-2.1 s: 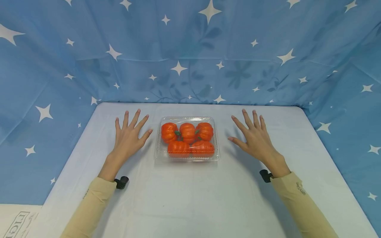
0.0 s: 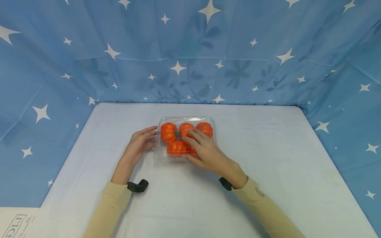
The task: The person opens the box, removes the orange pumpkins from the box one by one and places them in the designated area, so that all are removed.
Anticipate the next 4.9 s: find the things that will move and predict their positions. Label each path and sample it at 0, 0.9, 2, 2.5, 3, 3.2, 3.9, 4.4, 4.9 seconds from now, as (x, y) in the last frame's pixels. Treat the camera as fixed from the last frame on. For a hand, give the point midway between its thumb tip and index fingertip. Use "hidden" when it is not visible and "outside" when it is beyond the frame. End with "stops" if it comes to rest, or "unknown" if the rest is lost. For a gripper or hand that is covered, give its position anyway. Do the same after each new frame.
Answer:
right hand: (187, 148) (168, 153) (169, 149) (170, 151) (177, 153) (182, 152) (196, 152) (208, 148) (213, 147)

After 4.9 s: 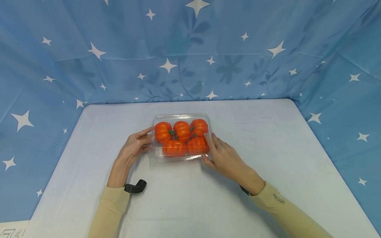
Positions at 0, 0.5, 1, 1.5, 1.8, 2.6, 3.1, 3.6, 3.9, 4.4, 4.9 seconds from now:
right hand: (207, 146) (210, 148) (212, 149) (211, 148) (210, 145) (214, 117) (213, 107) (211, 100) (210, 98) (209, 100) (209, 105)

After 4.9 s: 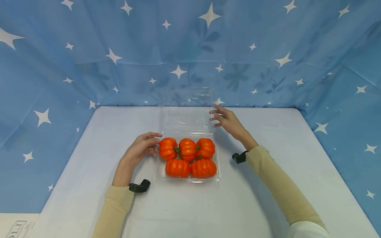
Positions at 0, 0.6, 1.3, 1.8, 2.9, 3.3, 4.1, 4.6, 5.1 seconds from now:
right hand: (216, 110) (215, 117) (215, 121) (218, 123) (210, 146) (208, 148) (207, 149) (210, 146) (214, 145)

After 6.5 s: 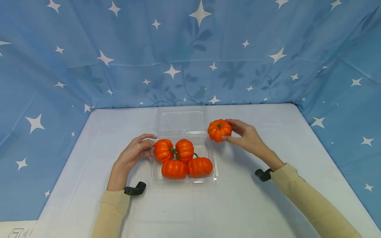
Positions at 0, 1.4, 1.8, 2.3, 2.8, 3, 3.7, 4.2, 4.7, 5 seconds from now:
small orange pumpkin: (220, 131) (228, 124) stops
right hand: (228, 129) (237, 124) (237, 124) (238, 124) (239, 125) (237, 127) (223, 139) (213, 149) (204, 156) (202, 158)

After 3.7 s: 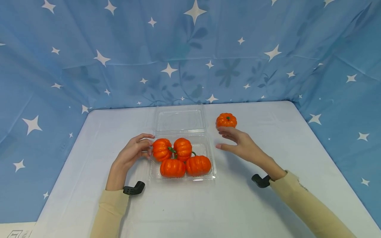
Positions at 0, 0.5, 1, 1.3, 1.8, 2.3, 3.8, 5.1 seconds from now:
small orange pumpkin: (198, 165) (198, 165) (198, 165) (198, 165) (197, 168) (195, 167) (195, 166) (210, 152)
right hand: (221, 138) (210, 148) (202, 154) (200, 156) (197, 163) (195, 166) (199, 166) (215, 153)

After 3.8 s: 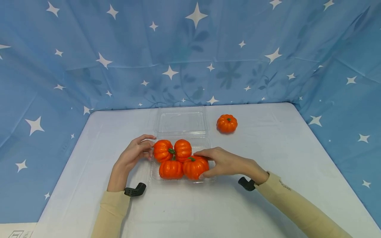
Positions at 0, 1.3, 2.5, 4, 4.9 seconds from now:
small orange pumpkin: (196, 167) (211, 153) (232, 144) (248, 129) (244, 127)
right hand: (200, 167) (216, 154) (238, 146) (254, 129) (249, 128)

